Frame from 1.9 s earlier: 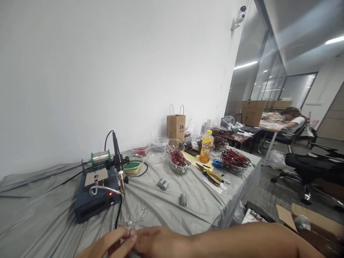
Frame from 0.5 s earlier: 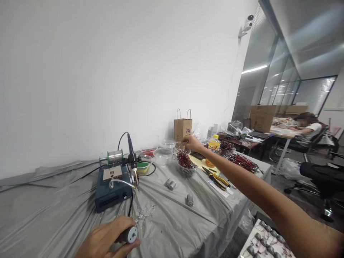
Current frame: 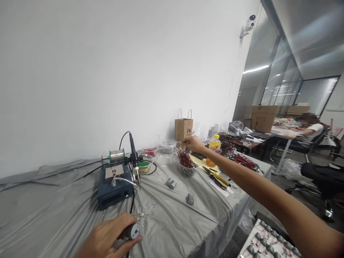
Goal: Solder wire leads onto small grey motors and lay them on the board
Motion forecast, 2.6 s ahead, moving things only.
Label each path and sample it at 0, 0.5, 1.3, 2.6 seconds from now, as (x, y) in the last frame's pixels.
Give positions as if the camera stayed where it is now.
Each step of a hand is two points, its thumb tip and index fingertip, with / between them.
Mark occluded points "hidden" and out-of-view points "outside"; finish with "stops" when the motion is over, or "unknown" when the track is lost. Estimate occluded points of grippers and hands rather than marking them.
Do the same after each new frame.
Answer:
right hand: (182, 141)/(183, 140) (183, 141)/(183, 141) (181, 152)/(181, 151) (171, 154)/(174, 152)

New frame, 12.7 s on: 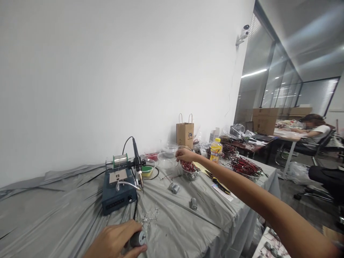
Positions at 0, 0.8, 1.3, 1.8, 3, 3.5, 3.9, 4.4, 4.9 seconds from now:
small grey cylindrical motor: (138, 239) (137, 237) (135, 231) (133, 216) (134, 202) (135, 201) (135, 200) (137, 197) (137, 197)
red and black wire lead with small connector: (177, 165) (166, 176) (162, 166) (157, 179) (156, 187) (151, 196) (150, 197) (150, 200) (149, 200)
left hand: (145, 247)/(142, 233) (144, 243)/(146, 227) (142, 235)/(140, 225) (141, 221)/(136, 213) (141, 202)/(134, 198) (139, 203)/(137, 195) (139, 201)/(134, 194) (140, 198)/(136, 193) (139, 197)/(136, 191)
right hand: (176, 158)/(177, 158) (170, 176)/(168, 174) (173, 158)/(167, 158) (160, 168)/(156, 169) (157, 175)/(157, 178) (153, 187)/(152, 190) (152, 189)/(151, 192) stops

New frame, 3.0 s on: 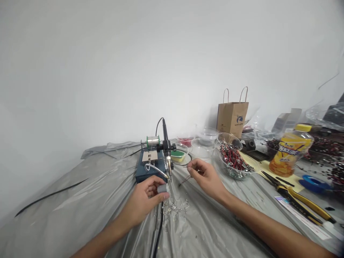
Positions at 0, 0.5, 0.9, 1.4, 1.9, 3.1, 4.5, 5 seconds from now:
red and black wire lead with small connector: (187, 179) (180, 189) (179, 190) (178, 194) stops
right hand: (189, 166)/(189, 169) (183, 179)/(181, 182) (182, 181)/(181, 185) stops

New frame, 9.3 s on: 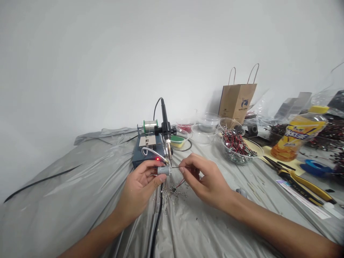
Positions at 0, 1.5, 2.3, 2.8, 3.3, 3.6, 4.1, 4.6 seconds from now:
small grey cylindrical motor: (163, 171) hidden (161, 179) (160, 174) (158, 173) (160, 172) (160, 172) (162, 170)
red and black wire lead with small connector: (182, 182) hidden (189, 194) (187, 187) stops
short red wire: hidden (187, 121) (183, 135) (178, 154) (180, 151) (182, 152) (179, 157) (178, 161)
right hand: (184, 168)/(182, 171) (181, 116)/(184, 117) (191, 138)/(190, 136) (181, 153)/(179, 157) (183, 152)/(185, 154) (184, 152)/(186, 154) (184, 157)/(185, 161) (186, 160)/(184, 165)

